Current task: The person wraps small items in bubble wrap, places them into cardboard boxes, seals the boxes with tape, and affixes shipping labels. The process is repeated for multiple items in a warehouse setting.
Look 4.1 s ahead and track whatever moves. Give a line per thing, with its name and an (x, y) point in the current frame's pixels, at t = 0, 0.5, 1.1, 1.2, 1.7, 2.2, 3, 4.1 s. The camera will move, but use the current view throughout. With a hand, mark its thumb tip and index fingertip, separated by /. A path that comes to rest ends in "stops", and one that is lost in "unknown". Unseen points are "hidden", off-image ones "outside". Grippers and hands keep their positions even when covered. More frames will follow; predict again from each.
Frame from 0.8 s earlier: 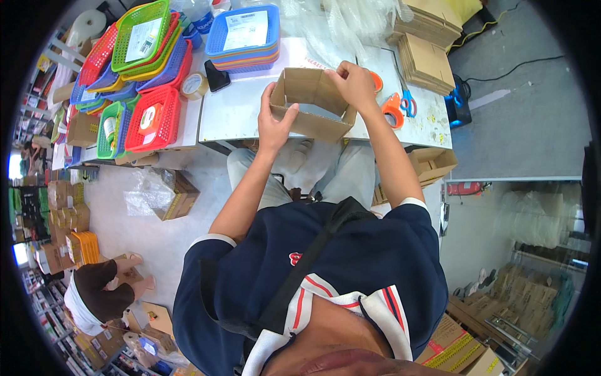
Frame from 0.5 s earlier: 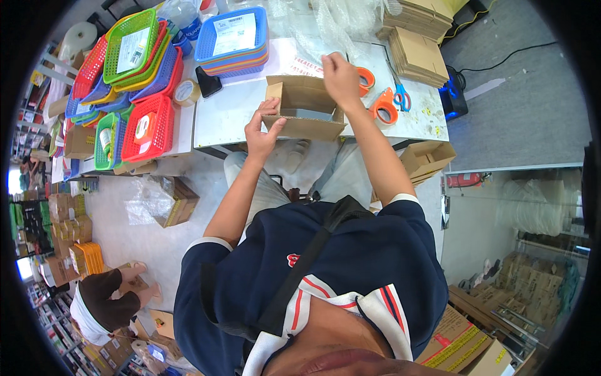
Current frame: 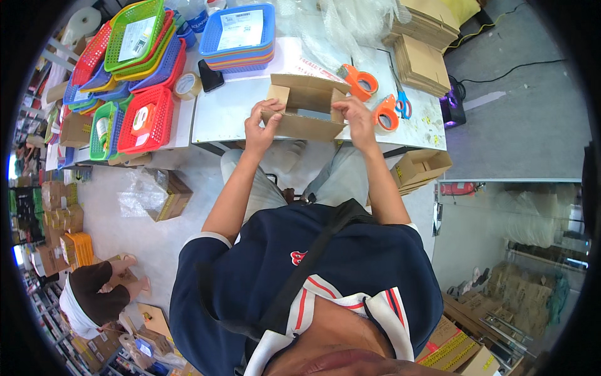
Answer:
orange tape dispenser with yellow printed tape: (360, 82) (360, 82) (360, 82) (360, 82) (360, 82) (360, 82) (358, 81) (367, 109)
left hand: (280, 113)/(277, 113) (279, 100)/(271, 91) (278, 86)/(274, 76) (279, 85)/(276, 75) (282, 84)/(281, 75) (283, 86)/(280, 79) (285, 84)/(282, 78) (289, 80)/(284, 73)
right hand: (341, 108)/(339, 106) (331, 108)/(338, 102) (325, 118)/(326, 106) (325, 120)/(324, 106) (330, 121)/(325, 110) (325, 130)/(322, 116) (360, 97)/(361, 91) (373, 105)/(367, 106)

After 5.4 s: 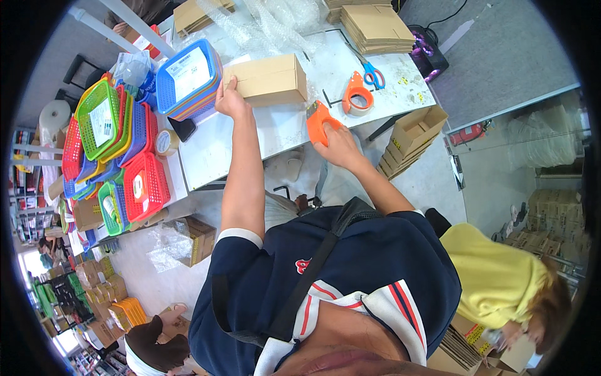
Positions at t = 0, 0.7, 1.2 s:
small brown cardboard box: (266, 81) (236, 133) (247, 149)
orange tape dispenser with yellow printed tape: (322, 124) (341, 131) (224, 138)
left hand: (235, 77)/(225, 75) (206, 124)/(198, 119) (210, 123)/(212, 122)
right hand: (318, 144)/(326, 128) (373, 124)/(352, 132) (248, 129)/(248, 121)

